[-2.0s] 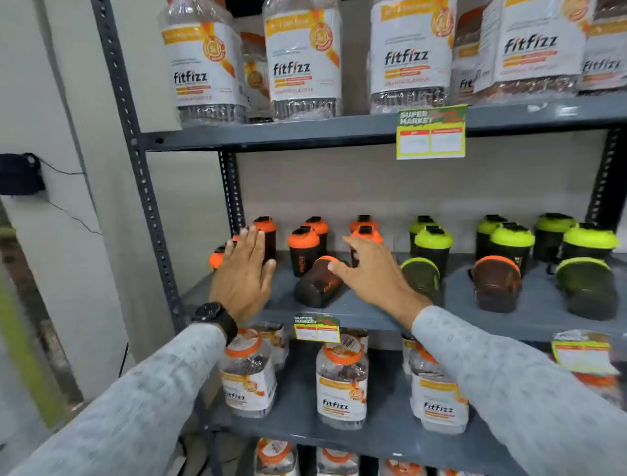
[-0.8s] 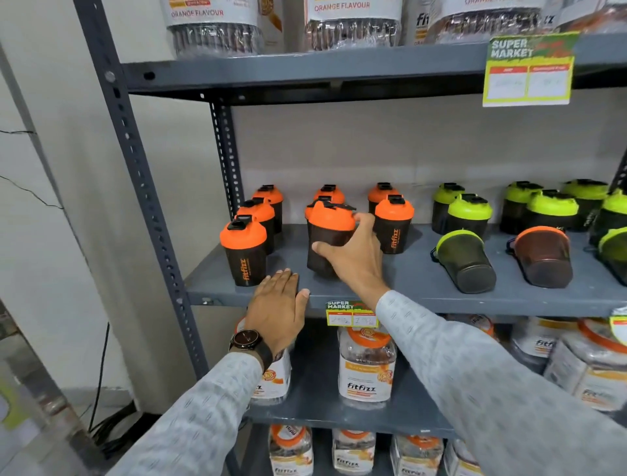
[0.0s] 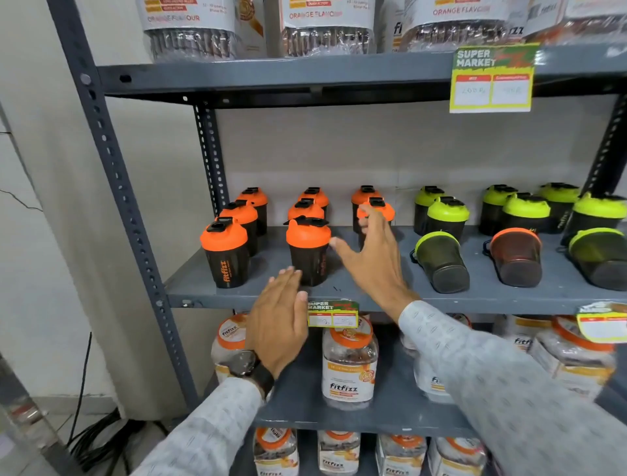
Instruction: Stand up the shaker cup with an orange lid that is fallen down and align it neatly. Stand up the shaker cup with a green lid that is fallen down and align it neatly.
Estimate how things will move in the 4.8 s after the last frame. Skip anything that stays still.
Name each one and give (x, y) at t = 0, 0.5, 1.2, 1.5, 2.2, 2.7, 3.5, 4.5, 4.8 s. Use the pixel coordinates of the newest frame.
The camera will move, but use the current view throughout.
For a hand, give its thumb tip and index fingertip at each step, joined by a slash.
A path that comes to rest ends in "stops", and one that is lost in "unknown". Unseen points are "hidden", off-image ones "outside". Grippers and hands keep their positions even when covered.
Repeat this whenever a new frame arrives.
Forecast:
black shaker cup with orange lid: (515, 256) (515, 256) (511, 230) (455, 198) (388, 246) stops
black shaker cup with green lid: (442, 261) (442, 261) (442, 261) (442, 261) (442, 261) (433, 259) (455, 238) (455, 248) (455, 248)
left hand: (300, 293)/(296, 273) (369, 297)/(354, 280) (368, 298)/(355, 280) (367, 297)/(354, 282) (365, 297)/(353, 282) (367, 297)/(353, 284) (367, 297)/(353, 284) (494, 299)/(486, 273) (567, 285)/(523, 266)
right hand: (333, 241)/(361, 208) (494, 226)/(529, 219) (501, 218)/(516, 233) (432, 210)/(451, 204) (369, 270)/(411, 244) (441, 234)/(452, 224) (440, 244)/(479, 227) (531, 244)/(554, 221) outside

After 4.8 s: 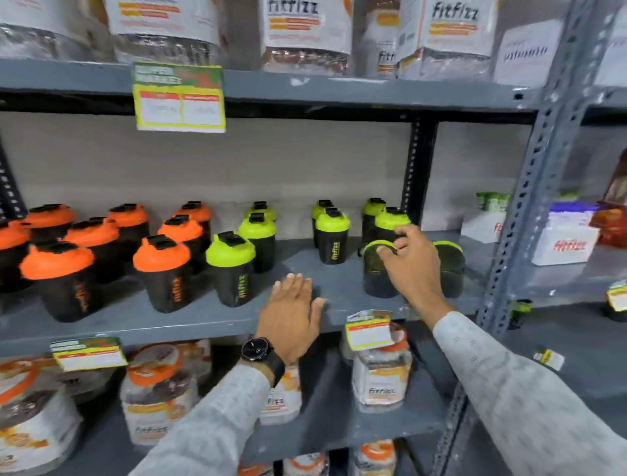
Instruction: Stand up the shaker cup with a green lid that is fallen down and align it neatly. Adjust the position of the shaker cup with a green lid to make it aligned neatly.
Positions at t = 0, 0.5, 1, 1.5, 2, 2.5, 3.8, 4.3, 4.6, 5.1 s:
black shaker cup with green lid: (378, 270) (374, 269) (356, 253) (350, 260) stops
black shaker cup with green lid: (449, 267) (449, 267) (449, 267) (449, 267) (449, 267) (436, 263) (412, 258) (412, 258) (412, 257) (424, 255)
left hand: (319, 300)/(306, 281) (318, 299)/(296, 287) (320, 301)/(296, 286) (320, 301)/(297, 285) (320, 301)/(297, 288) (320, 301)/(297, 286) (320, 299)/(297, 289) (353, 290)/(333, 272) (391, 277)/(333, 258) (373, 280)/(345, 256)
right hand: (379, 248)/(394, 234) (368, 259)/(384, 262) (340, 266)/(378, 235) (331, 280)/(373, 244) (423, 242)/(442, 241) (421, 264)/(442, 275) (403, 289)/(441, 267) (418, 300)/(434, 276) (407, 283)/(439, 249) (408, 277)/(431, 261)

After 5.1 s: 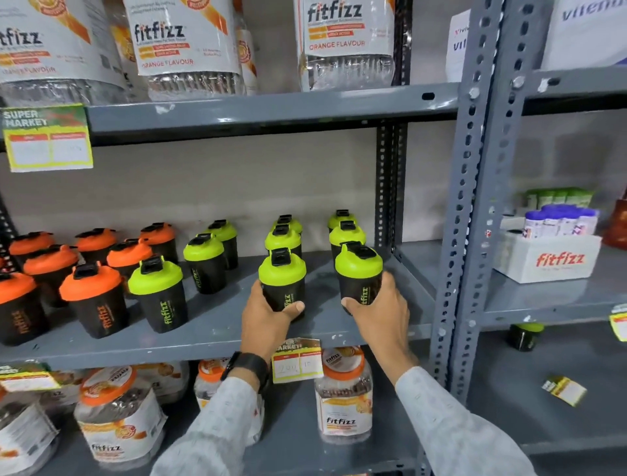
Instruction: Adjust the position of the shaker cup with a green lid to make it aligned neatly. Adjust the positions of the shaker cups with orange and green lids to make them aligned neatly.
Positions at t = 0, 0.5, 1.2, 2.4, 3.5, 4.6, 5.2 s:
black shaker cup with orange lid: (96, 299) (96, 299) (96, 299) (96, 299) (96, 299) (84, 298) (65, 304)
black shaker cup with green lid: (159, 294) (159, 294) (159, 294) (159, 294) (159, 294) (175, 291) (165, 296)
black shaker cup with green lid: (360, 276) (360, 275) (359, 274) (359, 276) (340, 280) stops
left hand: (303, 305)/(276, 278) (303, 302)/(250, 282) (301, 298)/(262, 278) (300, 304)/(265, 287) (95, 321)/(48, 311) (102, 316)/(72, 296) (59, 347)/(39, 328)
right hand: (342, 300)/(372, 282) (346, 302)/(386, 264) (342, 296)/(376, 278) (346, 304)/(376, 279) (162, 326)/(189, 298) (155, 316)/(196, 296) (164, 339)/(208, 303)

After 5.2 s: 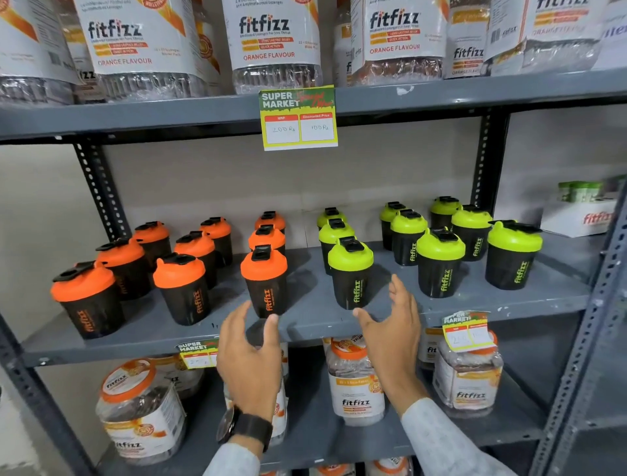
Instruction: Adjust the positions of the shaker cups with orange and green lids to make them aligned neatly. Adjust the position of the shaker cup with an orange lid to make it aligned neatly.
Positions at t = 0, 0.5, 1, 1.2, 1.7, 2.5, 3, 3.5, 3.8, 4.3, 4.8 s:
black shaker cup with orange lid: (183, 289) (183, 289) (183, 289) (183, 289) (183, 289) (183, 289) (187, 288) (175, 291) stops
left hand: (275, 319)/(250, 302) (283, 301)/(235, 288) (290, 296)/(248, 284) (287, 296)/(248, 283) (288, 296)/(249, 283) (112, 324)/(68, 316) (107, 309)/(64, 296) (103, 310)/(61, 296) (101, 311)/(61, 297) (94, 314)/(42, 300) (96, 318)/(56, 304)
right hand: (355, 312)/(395, 277) (341, 302)/(381, 271) (335, 297)/(369, 271) (334, 296)/(365, 272) (331, 294)/(366, 272) (191, 332)/(216, 297) (172, 323)/(211, 275) (155, 315)/(189, 289) (149, 313)/(185, 290) (146, 314)/(196, 283) (147, 317)/(191, 288)

